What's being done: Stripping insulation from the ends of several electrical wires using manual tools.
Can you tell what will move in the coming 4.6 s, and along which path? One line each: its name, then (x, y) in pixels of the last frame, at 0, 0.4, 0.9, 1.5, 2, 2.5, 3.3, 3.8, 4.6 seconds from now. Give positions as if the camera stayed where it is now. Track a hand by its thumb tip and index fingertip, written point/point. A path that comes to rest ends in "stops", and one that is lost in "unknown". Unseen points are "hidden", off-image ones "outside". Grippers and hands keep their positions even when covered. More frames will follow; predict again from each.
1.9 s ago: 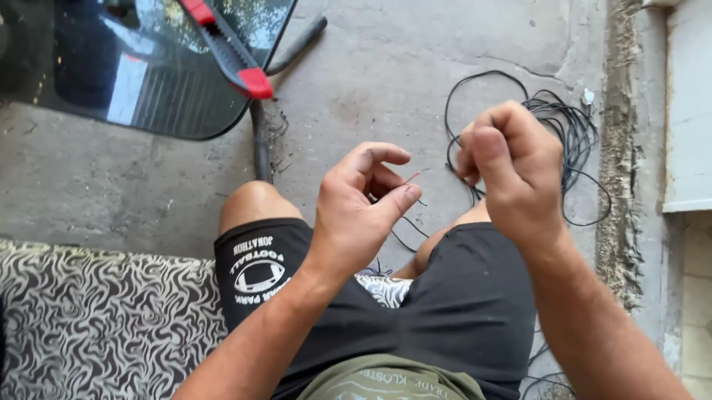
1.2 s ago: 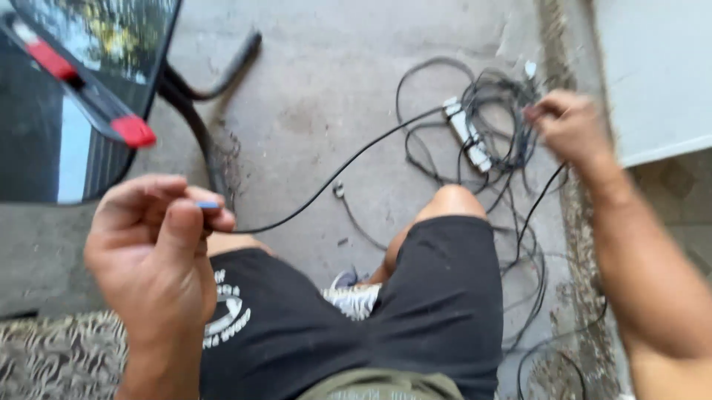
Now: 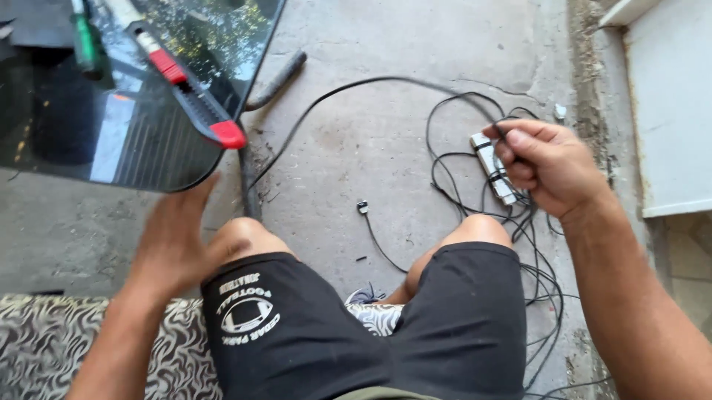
long black electrical cable: (373, 79) (416, 129) (379, 152) (445, 188) (474, 137) (456, 151) (433, 115) (445, 197) (441, 323)
left hand: (246, 238)/(216, 174) (397, 207)/(401, 154) (201, 189)/(213, 187) (460, 203)/(453, 145) (325, 211)/(324, 162) (354, 175)/(359, 178) (305, 202)/(275, 158) (334, 217)/(322, 218) (435, 327)/(432, 297)
right hand: (507, 140)/(488, 134) (470, 159)/(451, 149) (651, 181)/(672, 191) (454, 205)/(462, 191) (627, 173)/(605, 179) (564, 189)/(546, 186) (633, 188)/(628, 191) (592, 179)/(587, 187) (469, 331)/(442, 344)

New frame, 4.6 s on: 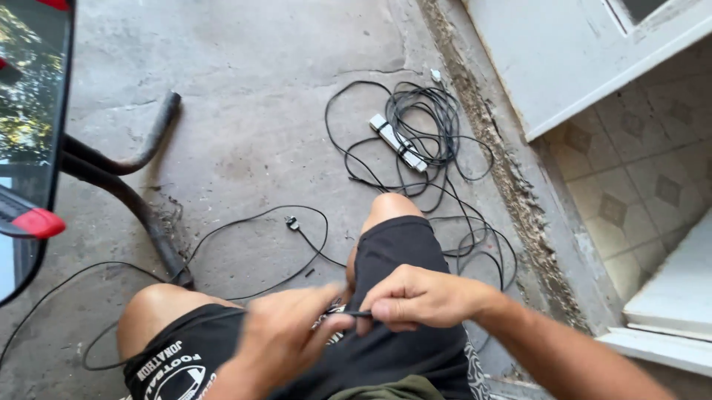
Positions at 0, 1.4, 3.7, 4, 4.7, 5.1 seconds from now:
long black electrical cable: (354, 314) (354, 219) hidden hidden (269, 211) (254, 198)
left hand: (350, 320)/(342, 293) (323, 226)/(331, 224) unknown
right hand: (373, 312)/(363, 333) (392, 210)/(383, 222) unknown

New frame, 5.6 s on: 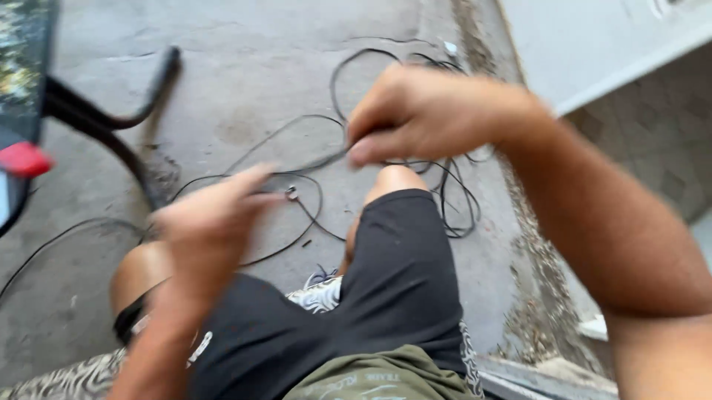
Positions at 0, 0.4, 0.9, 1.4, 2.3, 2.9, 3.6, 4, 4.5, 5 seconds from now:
long black electrical cable: (317, 164) (293, 160) (307, 149) (299, 158) (293, 136) (294, 130) (308, 131) (187, 234) (249, 185) (356, 155)
left hand: (279, 195)/(269, 169) (272, 215)/(235, 142) (277, 174)/(289, 171) (269, 177)/(281, 173) (191, 173)/(194, 166) (180, 207)/(174, 206) (144, 239)/(140, 231) (357, 216)/(308, 128) (179, 213)/(135, 183) (374, 183)/(338, 137)
right hand: (348, 162)/(368, 159) (334, 141)/(352, 146) (357, 124)/(344, 148) (350, 141)/(329, 147) (399, 116)/(402, 114) (438, 71)/(445, 61) (475, 20)/(478, 16) (348, 170)/(345, 167) (462, 74)/(457, 68) (381, 155)/(381, 150)

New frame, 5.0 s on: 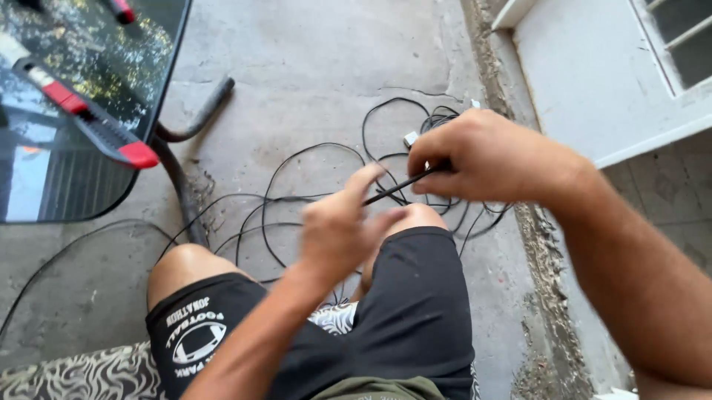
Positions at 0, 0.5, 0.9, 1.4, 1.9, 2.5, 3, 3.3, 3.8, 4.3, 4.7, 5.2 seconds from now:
long black electrical cable: (395, 187) (318, 199) (371, 196) (367, 271) (359, 194) (387, 248) (372, 244) (358, 254) (356, 254) (363, 263) (357, 258) (353, 262)
left hand: (407, 213)/(381, 169) (334, 223)/(302, 149) (274, 245)/(264, 244) (304, 227)/(298, 182) (272, 232)/(282, 240) (383, 275)/(372, 230) (367, 266)/(367, 274) (347, 281)/(358, 273) (337, 271)/(347, 256) (344, 282)/(358, 268) (347, 278)/(351, 262) (346, 275)/(352, 265)
right hand: (418, 189)/(418, 184) (421, 173)/(420, 174) (496, 129)/(499, 132) (415, 187)/(429, 193) (461, 170)/(461, 168) (415, 233)/(415, 227) (379, 233)/(373, 225) (370, 239)/(363, 233) (372, 229)/(368, 230) (365, 235)/(362, 241) (366, 230)/(365, 238) (350, 238)/(350, 248)

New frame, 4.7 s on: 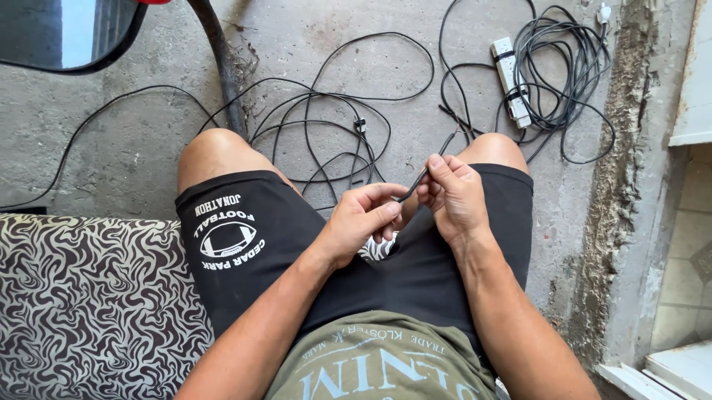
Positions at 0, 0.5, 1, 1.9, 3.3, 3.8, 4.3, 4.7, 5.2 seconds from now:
long black electrical cable: (414, 187) (408, 190) (402, 195) (405, 176) (404, 175) (404, 185) (395, 173) (401, 180) (372, 131)
left hand: (398, 207)/(407, 190) (399, 203)/(407, 194) (395, 201)/(404, 192) (384, 191)/(392, 182) (383, 190)/(390, 181) (393, 191)/(399, 184) (379, 182)/(386, 175) (388, 189)/(396, 180) (359, 146)/(366, 139)
right hand: (433, 155)/(428, 165) (410, 161)/(407, 172) (393, 171)/(397, 186) (428, 148)/(424, 147) (417, 158)/(409, 150) (408, 159)/(397, 159) (399, 169)/(406, 162) (413, 164)/(411, 160) (392, 104)/(385, 100)

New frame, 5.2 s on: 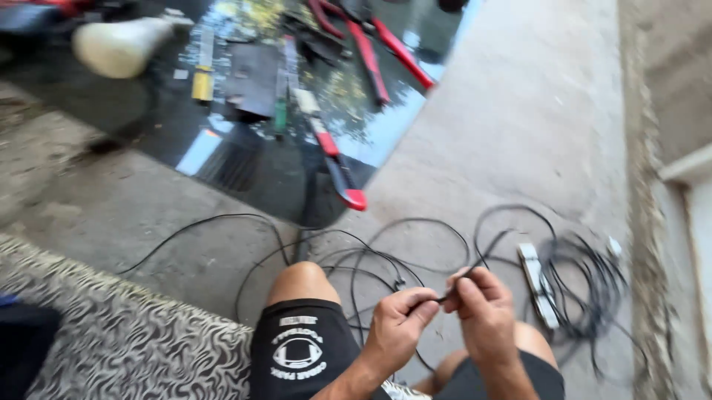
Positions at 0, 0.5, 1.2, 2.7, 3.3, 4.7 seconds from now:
long black electrical cable: (445, 297) (410, 214) (387, 174) (510, 253) (523, 282) (507, 288)
red and black wire stripper: (376, 39) (376, 39) (394, 20) (693, 280) (654, 268) (573, 287)
left hand: (435, 304)/(440, 301) (389, 253)/(394, 259) (362, 219)/(370, 217) (467, 262)/(481, 262) (483, 278)/(498, 280) (487, 286)/(495, 285)
right hand: (462, 283)/(457, 279) (388, 149)/(388, 145) (398, 53)/(437, 15) (620, 327)/(602, 260) (582, 321)/(600, 253) (517, 338)/(533, 288)

